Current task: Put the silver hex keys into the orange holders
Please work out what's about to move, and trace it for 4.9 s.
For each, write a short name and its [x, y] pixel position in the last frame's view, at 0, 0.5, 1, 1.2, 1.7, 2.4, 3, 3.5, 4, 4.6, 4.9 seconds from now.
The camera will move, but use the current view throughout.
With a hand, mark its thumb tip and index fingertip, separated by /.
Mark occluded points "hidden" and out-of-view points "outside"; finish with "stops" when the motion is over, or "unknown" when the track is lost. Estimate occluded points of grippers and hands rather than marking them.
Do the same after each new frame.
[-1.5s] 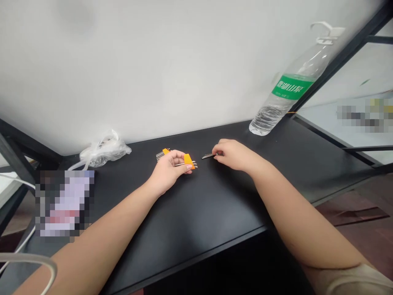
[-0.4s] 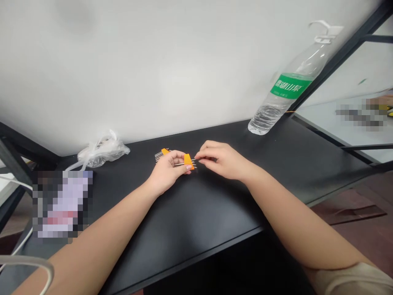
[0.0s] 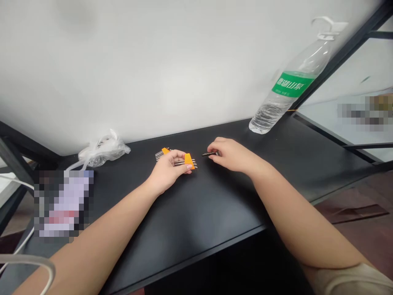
silver hex key: [209, 154] [209, 159] [197, 158] [196, 155] [193, 159] hidden hidden hidden hidden hidden hidden
thin silver hex key: hidden [208, 152] hidden hidden hidden [209, 153] [212, 156] [203, 158] [198, 159] [196, 156] [196, 156]
right hand: [211, 157]/[210, 156] [219, 163]/[219, 164] [207, 158]/[204, 162] [208, 157]/[204, 161] [202, 164]/[194, 163] [220, 153]/[218, 154] [220, 159]/[220, 161] [212, 160]/[213, 164] [210, 162]/[208, 163] [206, 157]/[206, 162] [206, 156]/[205, 162]

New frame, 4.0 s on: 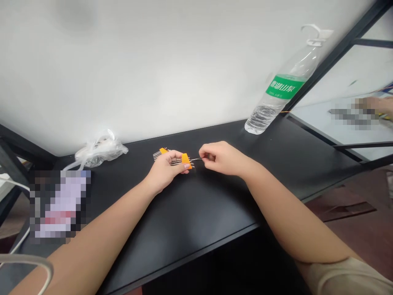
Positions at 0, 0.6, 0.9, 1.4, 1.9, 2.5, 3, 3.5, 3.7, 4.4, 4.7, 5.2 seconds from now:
orange hex key holder: [186, 161] [186, 160] [186, 160] [188, 162] [186, 161] [194, 178] [190, 165] [190, 164] [190, 164] [190, 165] [191, 167] [190, 170]
thin silver hex key: hidden hidden hidden hidden hidden hidden [202, 161] [195, 157] [195, 158] [196, 158] [195, 160] hidden
left hand: [193, 165]/[188, 161] [193, 165]/[188, 161] [193, 166]/[188, 161] [193, 166]/[189, 162] [192, 165]/[189, 162] [198, 182]/[192, 178] [194, 167]/[192, 167] [192, 163]/[192, 165] [192, 163]/[192, 165] [193, 164]/[192, 166] [193, 166]/[191, 168] [192, 169]/[188, 170]
right hand: [207, 161]/[205, 162] [204, 156]/[204, 161] [203, 156]/[202, 161] [203, 157]/[200, 162] [204, 155]/[202, 161] [190, 177]/[195, 168] [211, 165]/[211, 166] [209, 161]/[205, 163] [209, 161]/[205, 163] [209, 160]/[204, 163] [206, 160]/[200, 165] [188, 163]/[192, 165]

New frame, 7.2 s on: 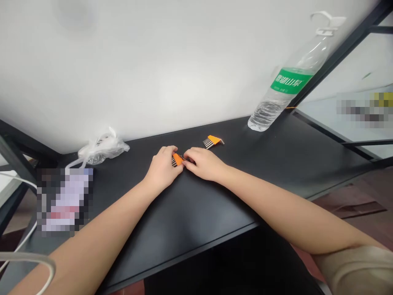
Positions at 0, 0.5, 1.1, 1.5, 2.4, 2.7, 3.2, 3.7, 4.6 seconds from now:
orange hex key holder: [177, 159] [179, 160] [180, 162] [180, 162] [188, 165] [188, 163] [186, 162] [181, 155] [182, 155]
bunch of silver hex keys: hidden [188, 157] [192, 158] [197, 156] hidden hidden [196, 167] stops
left hand: [181, 164]/[178, 151] [182, 165]/[180, 155] [183, 166]/[182, 154] [181, 167]/[183, 154] [188, 169]/[192, 148] [188, 168]/[191, 151] [185, 166]/[187, 159] [183, 160]/[180, 150] [184, 159]/[181, 151]
right hand: [186, 162]/[187, 164] [195, 156]/[196, 159] [197, 161]/[193, 154] [208, 158]/[203, 157] [192, 161]/[190, 157] [194, 159]/[193, 157] [201, 153]/[201, 152] [208, 152]/[205, 153] [204, 158]/[201, 157]

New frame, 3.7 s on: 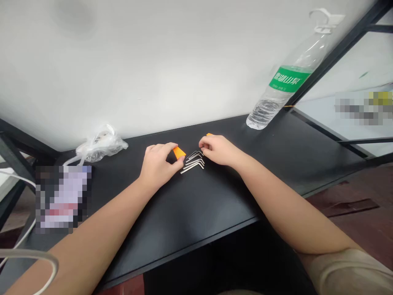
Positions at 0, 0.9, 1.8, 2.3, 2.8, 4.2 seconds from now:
large silver hex key: hidden hidden hidden hidden [191, 185] [191, 145]
left hand: [181, 157]/[178, 148] [182, 157]/[179, 149] [182, 156]/[178, 147] [181, 156]/[177, 146] [180, 155]/[179, 139] [181, 153]/[179, 139]
right hand: [206, 150]/[202, 151] [202, 156]/[199, 155] [200, 156]/[197, 159] [199, 165]/[199, 166] [198, 173]/[199, 174] [202, 142]/[201, 139]

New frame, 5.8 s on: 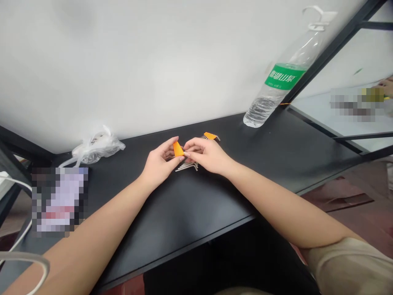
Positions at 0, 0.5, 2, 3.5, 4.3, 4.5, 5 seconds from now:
orange hex key holder: [178, 150] [170, 146] [176, 152] stops
left hand: [186, 158]/[179, 138] [176, 155]/[172, 135] [180, 160]/[178, 142] [178, 159]/[179, 143] stops
right hand: [186, 154]/[185, 151] [193, 164]/[193, 166] [200, 149]/[192, 153] [195, 165]/[195, 167] [202, 153]/[201, 155] [199, 157]/[199, 160] [198, 147]/[196, 151]

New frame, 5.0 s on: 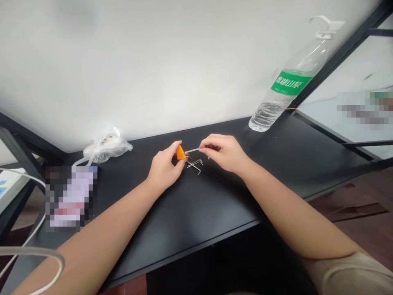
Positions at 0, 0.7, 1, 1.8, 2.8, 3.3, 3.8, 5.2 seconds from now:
silver hex key: [193, 150] [191, 153] [190, 160] hidden hidden hidden hidden hidden
silver hex key: [195, 167] [195, 167] [195, 167] [195, 167] [194, 166] [193, 149] [191, 152] hidden
left hand: [183, 160]/[182, 143] [185, 162]/[184, 145] [187, 165]/[187, 148] [185, 162]/[184, 146] [184, 162]/[184, 144] [184, 161]/[183, 144] [185, 163]/[186, 146] [184, 162]/[189, 148]
right hand: [204, 149]/[201, 153] [206, 151]/[197, 156] [200, 160]/[193, 166] [206, 153]/[195, 156] [197, 172]/[201, 169] [205, 152]/[200, 154] [203, 154]/[195, 157] [203, 163]/[201, 165]

